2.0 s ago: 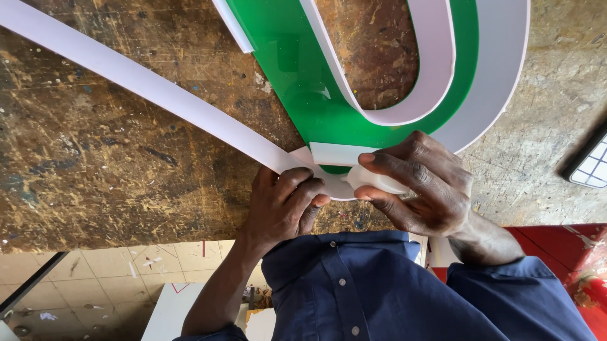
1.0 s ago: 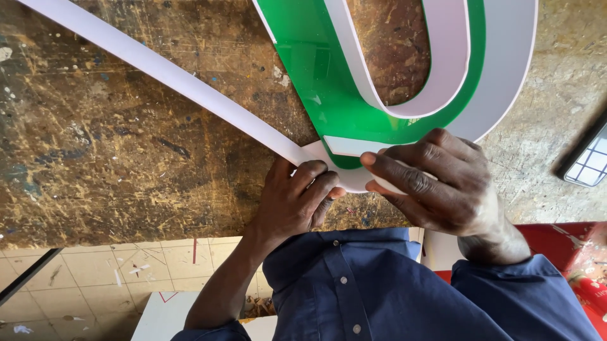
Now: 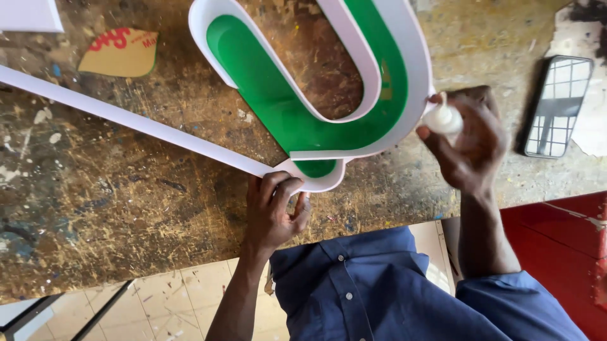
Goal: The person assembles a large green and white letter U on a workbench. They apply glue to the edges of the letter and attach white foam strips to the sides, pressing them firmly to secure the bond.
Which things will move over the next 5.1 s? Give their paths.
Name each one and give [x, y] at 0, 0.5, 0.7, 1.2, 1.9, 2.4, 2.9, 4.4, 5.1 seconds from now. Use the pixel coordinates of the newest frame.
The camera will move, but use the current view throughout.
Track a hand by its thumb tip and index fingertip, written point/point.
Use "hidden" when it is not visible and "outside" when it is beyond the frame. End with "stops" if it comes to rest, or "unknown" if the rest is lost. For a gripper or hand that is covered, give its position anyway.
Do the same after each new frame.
green and white letter U: [327, 133] [327, 133] [327, 133] [371, 87] [338, 118] [342, 115] [334, 113] stops
small plastic glue bottle: [443, 118] [492, 53] stops
long white foam strip: [133, 123] [140, 164] [151, 169] [111, 252] outside stops
left hand: [302, 194]/[301, 185] [293, 190]/[301, 186] [292, 186]/[301, 185] [292, 191]/[302, 187] [294, 154]/[316, 145] [317, 126]/[318, 123] [302, 133]/[305, 128] [311, 150]/[312, 122] [330, 165]/[332, 127]
right hand: [423, 123]/[442, 100] [483, 70]/[537, 35] [443, 122]/[451, 111] [304, 169]/[295, 157] [345, 172]/[339, 159] [346, 160]/[339, 154] stops

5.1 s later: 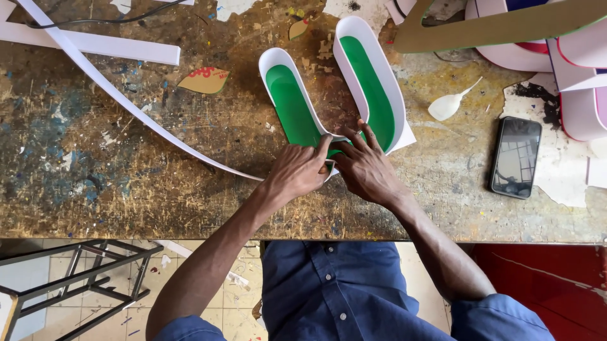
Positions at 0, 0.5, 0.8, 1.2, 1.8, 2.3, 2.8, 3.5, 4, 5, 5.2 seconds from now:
long white foam strip: [133, 109] [133, 109] [133, 109] [133, 109] [133, 109] [133, 109] [133, 109] [133, 109] [159, 122] [173, 115] [174, 114]
small white foam piece: hidden hidden hidden [322, 154] [324, 148] [323, 146] [322, 148] [273, 93] [282, 78] stops
left hand: [323, 169]/[328, 142] [324, 169]/[331, 142] [312, 173]/[323, 157] [312, 146]/[319, 136] [325, 167]/[324, 138] [325, 167]/[320, 139] [326, 167]/[323, 141] [278, 111]/[254, 65] [284, 182]/[303, 171] [287, 172]/[305, 169] [289, 173]/[307, 170]
right hand: [334, 167]/[332, 161] [336, 167]/[333, 160] [336, 166]/[334, 160] [335, 169]/[331, 159] [336, 168]/[334, 158] [335, 169]/[332, 161] [336, 168]/[336, 162] [336, 163]/[334, 155] [336, 163]/[321, 148] [335, 160]/[318, 147] [336, 159]/[314, 151]

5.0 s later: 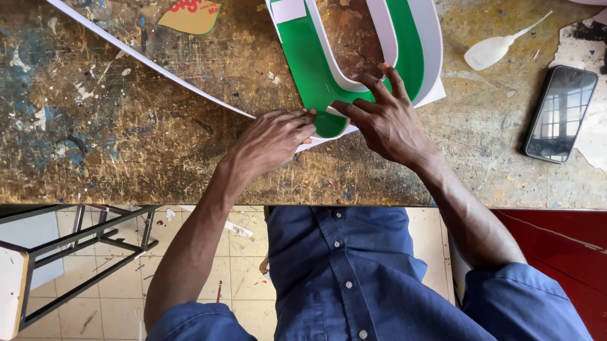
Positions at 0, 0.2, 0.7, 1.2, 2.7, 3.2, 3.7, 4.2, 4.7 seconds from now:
green and white letter U: [341, 95] [341, 95] [338, 95] [337, 96] [319, 84] [328, 88] [321, 89] stops
long white foam strip: [152, 64] [153, 63] [156, 71] [162, 68] [120, 65] [141, 78] [160, 51] [168, 48] [177, 50]
left hand: [295, 133]/[316, 129] [297, 134]/[317, 130] [302, 133]/[312, 127] [299, 139]/[315, 127] [312, 137]/[321, 134] [290, 136]/[311, 132] [300, 128]/[317, 127] [310, 126]/[319, 123] [310, 126]/[315, 125]
right hand: [351, 119]/[332, 104] [352, 118]/[328, 109] [364, 117]/[340, 124] [351, 120]/[340, 123] [363, 109]/[335, 120] [345, 127]/[344, 127] [343, 127]/[341, 131] [348, 123]/[340, 130] [339, 128]/[337, 131]

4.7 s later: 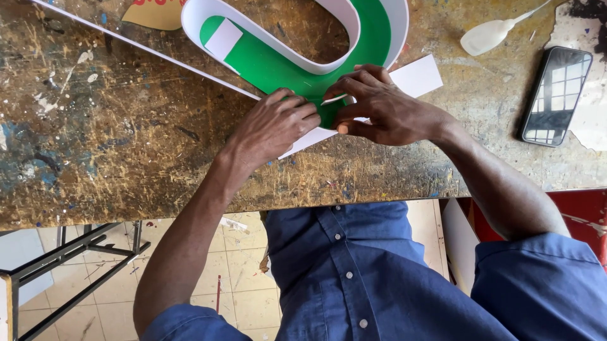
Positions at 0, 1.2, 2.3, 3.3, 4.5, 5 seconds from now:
green and white letter U: [318, 81] [327, 95] [316, 86] [315, 85] [319, 80] [324, 80]
long white foam strip: [152, 52] [104, 63] [111, 80] [120, 89] [135, 81] [120, 74]
left hand: [306, 124]/[311, 123] [281, 131]/[302, 115] [320, 125]/[334, 120] [320, 123]/[333, 121] [320, 120]/[327, 125] [326, 120]/[328, 123]
right hand: [340, 130]/[336, 131] [360, 140]/[358, 140] [346, 115]/[346, 117] [349, 124]/[356, 123] [348, 122]/[353, 123] [362, 115]/[347, 99]

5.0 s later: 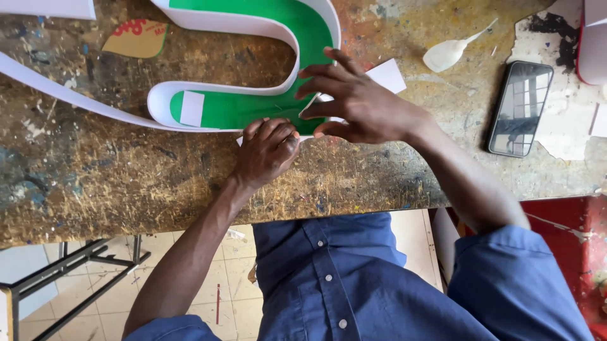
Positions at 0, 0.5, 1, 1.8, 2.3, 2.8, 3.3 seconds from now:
small plastic glue bottle: [445, 55] [429, 50] [369, 76] [339, 96] [331, 104] [337, 99] [322, 96]
long white foam strip: [90, 104] [87, 104] [90, 94] [122, 92] [123, 82] [124, 87] [122, 93]
left hand: [296, 136]/[295, 140] [294, 138]/[296, 139] [296, 138]/[297, 139] [303, 150]/[298, 138] stops
right hand: [318, 135]/[306, 119] [414, 62]/[442, 28] [367, 88]/[372, 57] [324, 97]/[334, 81] [315, 109]/[324, 86] [320, 105]/[324, 82] [305, 104]/[312, 83]

